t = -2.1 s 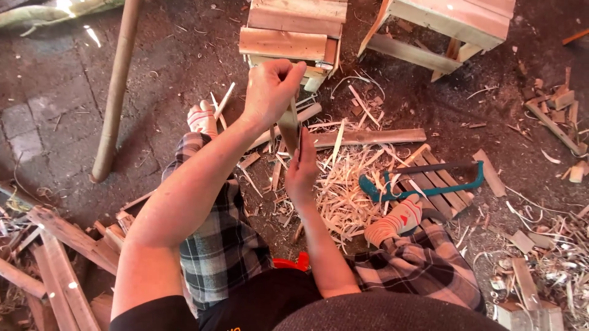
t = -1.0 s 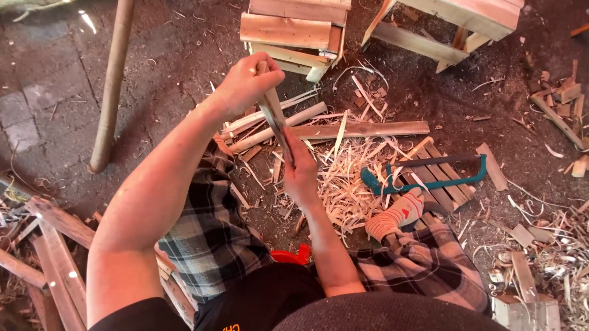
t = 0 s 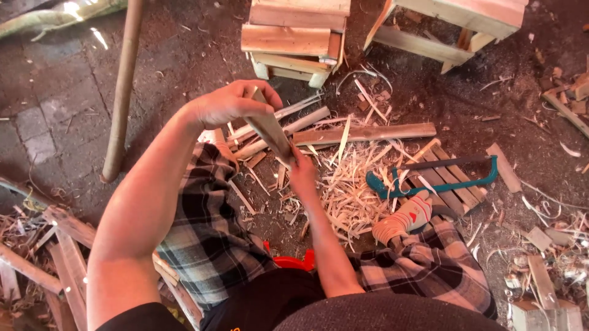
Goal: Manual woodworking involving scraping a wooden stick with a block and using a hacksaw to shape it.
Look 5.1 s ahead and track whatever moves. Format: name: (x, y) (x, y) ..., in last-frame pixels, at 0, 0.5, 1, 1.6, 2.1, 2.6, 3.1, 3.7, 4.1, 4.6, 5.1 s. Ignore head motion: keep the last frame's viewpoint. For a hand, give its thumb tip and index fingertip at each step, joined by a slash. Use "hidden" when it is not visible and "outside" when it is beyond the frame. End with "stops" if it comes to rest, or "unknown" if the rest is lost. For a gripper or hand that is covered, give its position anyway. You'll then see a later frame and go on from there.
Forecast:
flat wooden slat: (271, 129) (270, 124) (268, 120) (266, 123) (280, 122) (281, 132) (269, 132) (275, 136) (271, 137) (276, 133) (284, 131)
reddish-brown sanding block: (292, 154) (289, 154) (284, 145) (281, 136) (294, 146) (298, 154) (290, 153) (293, 149) (297, 171) (295, 164) (297, 152)
left hand: (276, 112)/(280, 108) (272, 115)/(283, 99) (270, 119)/(290, 94) (267, 129)/(292, 107) (297, 93)/(281, 96) (297, 92)/(291, 99) (278, 100)/(281, 102) (293, 101)/(296, 106) (287, 94)/(287, 101) (289, 83)/(290, 94) (295, 78)/(298, 84)
right hand: (292, 161)/(293, 145) (285, 162)/(288, 144) (281, 156)/(287, 136) (281, 152)/(283, 124) (291, 157)/(296, 135) (290, 158)/(293, 136) (288, 161)/(292, 143) (289, 151)/(296, 125) (294, 173)/(297, 168) (294, 169)/(296, 152) (299, 164)/(298, 145)

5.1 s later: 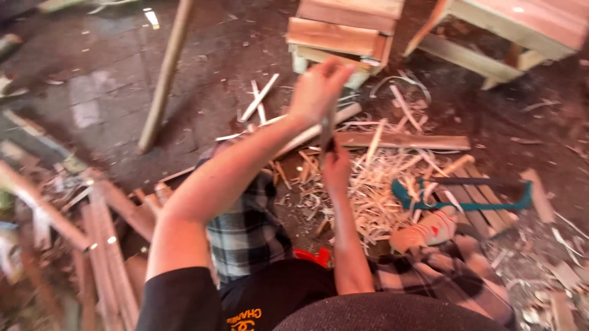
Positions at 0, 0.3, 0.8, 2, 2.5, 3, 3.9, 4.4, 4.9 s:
flat wooden slat: (329, 120) (327, 135) (331, 125) (318, 111) (321, 120) (327, 124) (323, 109) (319, 115) (310, 109)
reddish-brown sanding block: (329, 145) (331, 147) (331, 137) (322, 159) (333, 138) (352, 151) (330, 136) (326, 127) (320, 136)
left hand: (350, 69)/(348, 77) (370, 77)/(363, 89) (370, 69)/(361, 77) (342, 56)/(340, 72) (359, 77)/(356, 85) (360, 81)/(362, 89) (352, 57)/(340, 69) (353, 74)/(352, 74) (335, 57)/(326, 75)
right hand: (330, 157)/(331, 138) (326, 145)/(334, 127) (324, 141)/(334, 123) (315, 163)/(320, 154) (327, 143)/(341, 118) (349, 152)/(358, 140) (326, 143)/(335, 117) (326, 142)/(330, 111) (317, 146)/(322, 116)

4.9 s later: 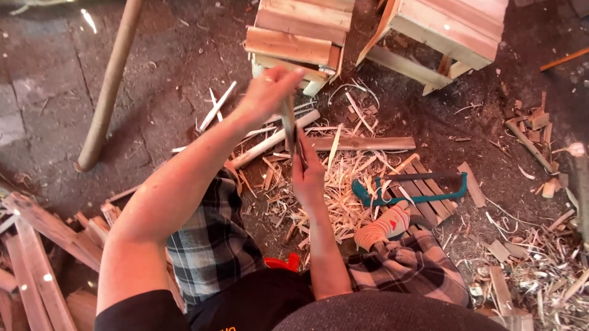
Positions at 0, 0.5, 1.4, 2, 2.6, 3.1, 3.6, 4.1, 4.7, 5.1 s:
flat wooden slat: (288, 121) (304, 135) (332, 146) (303, 137) (302, 133) (322, 128) (313, 127) (311, 129) (313, 132) (323, 131)
reddish-brown sanding block: (298, 147) (315, 158) (340, 166) (278, 179) (308, 163) (279, 142) (275, 138) (286, 135) (310, 169) (318, 158)
left hand: (311, 73)/(302, 89) (325, 84)/(322, 104) (287, 122)/(278, 98) (286, 110)/(284, 107) (286, 103)/(289, 101) (299, 85)/(314, 79) (288, 74)/(296, 69) (303, 91)/(302, 83) (308, 102)/(310, 90) (314, 114)/(323, 98)
right hand: (295, 157)/(299, 128) (306, 166)/(312, 144) (366, 149)/(354, 152) (284, 184)/(288, 191) (312, 164)/(312, 157) (291, 154)/(299, 133) (284, 147)/(283, 129) (295, 149)/(296, 133) (311, 166)/(312, 167) (325, 158)/(324, 153)

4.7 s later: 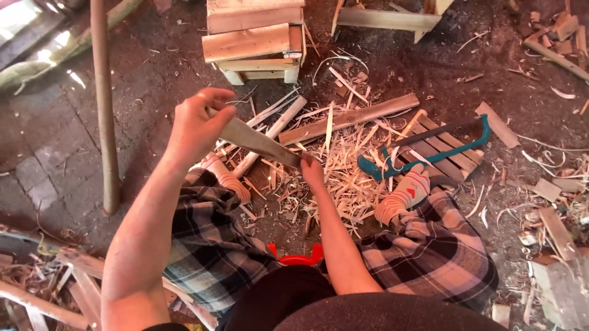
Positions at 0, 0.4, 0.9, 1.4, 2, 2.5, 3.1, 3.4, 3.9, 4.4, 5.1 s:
flat wooden slat: (253, 140) (260, 136) (260, 134) (264, 136) (263, 137) (267, 139) (306, 147) (316, 149) (312, 155) (294, 159) (289, 142)
reddish-brown sanding block: (302, 161) (302, 149) (296, 153) (254, 145) (267, 143) (278, 178) stops
curved sickle with wooden handle: (443, 181) (443, 181) (443, 181) (443, 181) (443, 181) (443, 181) (443, 181) (416, 230) (436, 237) (451, 216) (321, 187)
left hand: (234, 112)/(234, 98) (241, 123)/(247, 102) (234, 114)/(228, 105) (237, 142)/(250, 112) (238, 146)/(259, 123) (252, 141)/(266, 115) (300, 135)/(312, 113) (300, 138)/(313, 113) (304, 145)/(308, 115) (289, 142)/(286, 138) (256, 123)/(258, 136)
right hand: (297, 159)/(300, 159) (305, 148)/(305, 143) (301, 160)/(303, 142) (265, 147)/(263, 124) (279, 150)/(272, 131) (312, 143)/(310, 145) (472, 169)/(474, 167) (403, 254)/(416, 237) (437, 242)/(436, 242) (433, 236)/(430, 242) (319, 187)/(322, 195)

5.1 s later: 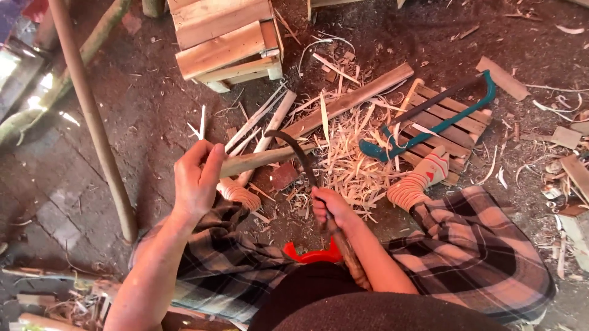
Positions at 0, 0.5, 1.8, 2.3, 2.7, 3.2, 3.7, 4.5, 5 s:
flat wooden slat: (260, 159) (260, 153) (261, 155) (259, 155) (262, 157) (262, 161) (262, 172) (260, 163) (258, 160)
curved sickle with wooden handle: (315, 188) (301, 188) (309, 184) (292, 190) (294, 191) (337, 197) (302, 196) (289, 188) (286, 190)
left hand: (219, 148)/(226, 160) (221, 145)/(223, 156) (227, 148)/(227, 162) (223, 148)/(225, 160) (227, 149)/(228, 159) (236, 164)/(234, 161) (225, 163)/(227, 161) (213, 169)/(224, 168) (207, 163)/(218, 162)
right hand: (313, 189)/(317, 196) (300, 193)/(306, 202) (308, 186)/(320, 194) (291, 195)/(298, 206) (295, 194)/(306, 206) (328, 185)/(332, 191) (318, 190)/(317, 191) (291, 194)/(291, 193) (290, 196)/(291, 198)

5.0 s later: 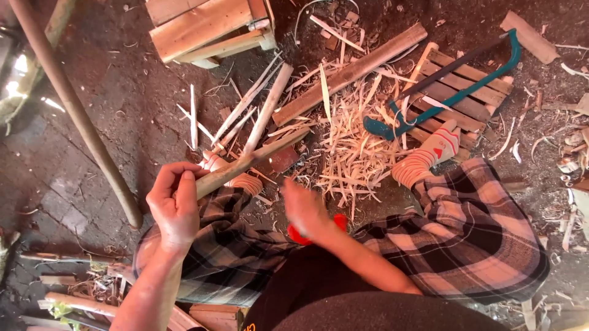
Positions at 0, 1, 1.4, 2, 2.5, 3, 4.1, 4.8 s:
curved sickle with wooden handle: (281, 186) (283, 181) (301, 173) (280, 188) (280, 190) (294, 181) (288, 189) (280, 186)
left hand: (188, 173)/(199, 171) (190, 163)/(196, 164) (195, 167)/(181, 159) (198, 167)/(189, 159) (209, 187)/(206, 169) (208, 175)/(203, 156) (207, 185)/(195, 155) (205, 183)/(196, 159)
right hand: (287, 191)/(288, 191) (283, 185)/(286, 184) (302, 164)/(293, 177) (279, 185)/(277, 196) (279, 192)/(277, 204) (297, 178)/(293, 190) (288, 185)/(285, 198) (280, 187)/(280, 199)

